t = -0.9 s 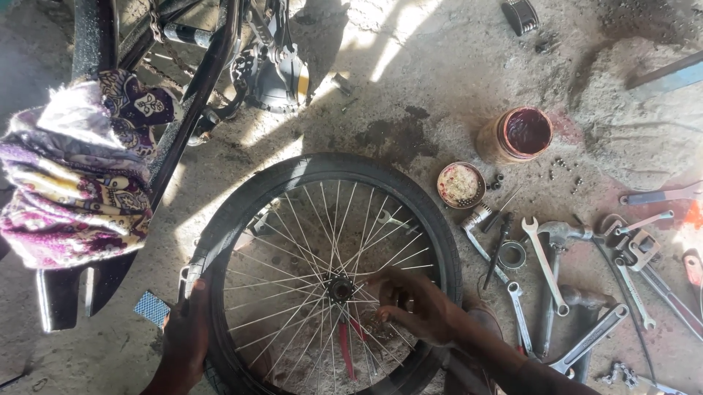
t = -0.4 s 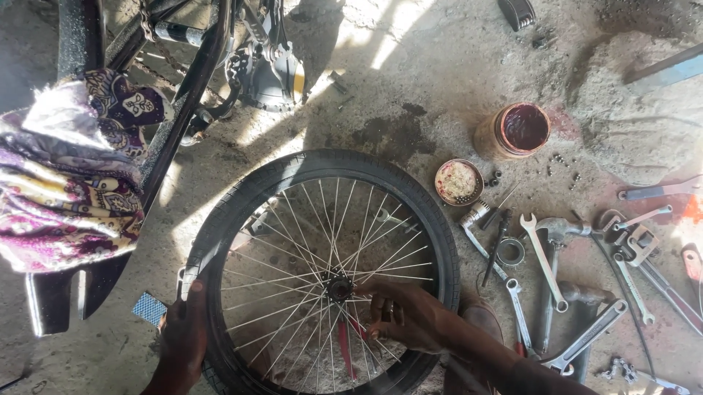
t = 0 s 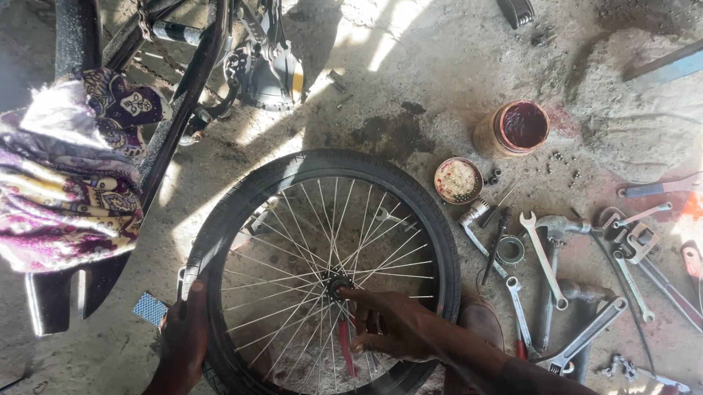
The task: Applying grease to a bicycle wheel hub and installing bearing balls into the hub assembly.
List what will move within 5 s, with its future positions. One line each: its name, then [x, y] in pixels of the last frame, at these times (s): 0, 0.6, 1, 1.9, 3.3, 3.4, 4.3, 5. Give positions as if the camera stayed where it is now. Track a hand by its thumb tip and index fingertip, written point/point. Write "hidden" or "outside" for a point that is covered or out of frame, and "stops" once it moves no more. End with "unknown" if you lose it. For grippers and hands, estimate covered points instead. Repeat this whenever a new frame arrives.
left hand: [193, 284]/[211, 320] [194, 285]/[213, 315] [195, 285]/[214, 308] [194, 287]/[212, 305] [192, 287]/[209, 319] [193, 287]/[208, 318] [193, 284]/[214, 317] [191, 282]/[212, 312]
right hand: [353, 347]/[339, 291] [349, 336]/[339, 291] [352, 339]/[338, 291] [357, 336]/[349, 298] [354, 329]/[346, 293] [353, 332]/[346, 293] [358, 339]/[343, 291] [377, 341]/[360, 301]

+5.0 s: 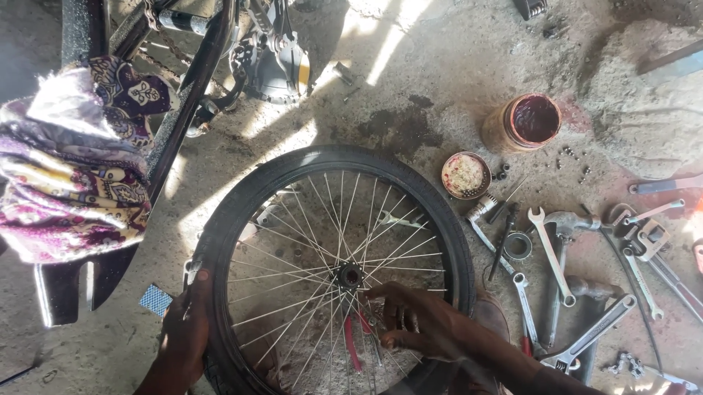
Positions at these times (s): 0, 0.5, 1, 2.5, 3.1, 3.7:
left hand: [198, 274]/[218, 305] [197, 269]/[220, 297] [199, 270]/[222, 296] [216, 280]/[231, 292] [208, 278]/[222, 294] [207, 279]/[220, 296]
right hand: [384, 338]/[367, 297] [377, 333]/[365, 274] [363, 321]/[362, 276] [427, 296]/[416, 260] [433, 292]/[424, 255] [436, 291]/[425, 255]

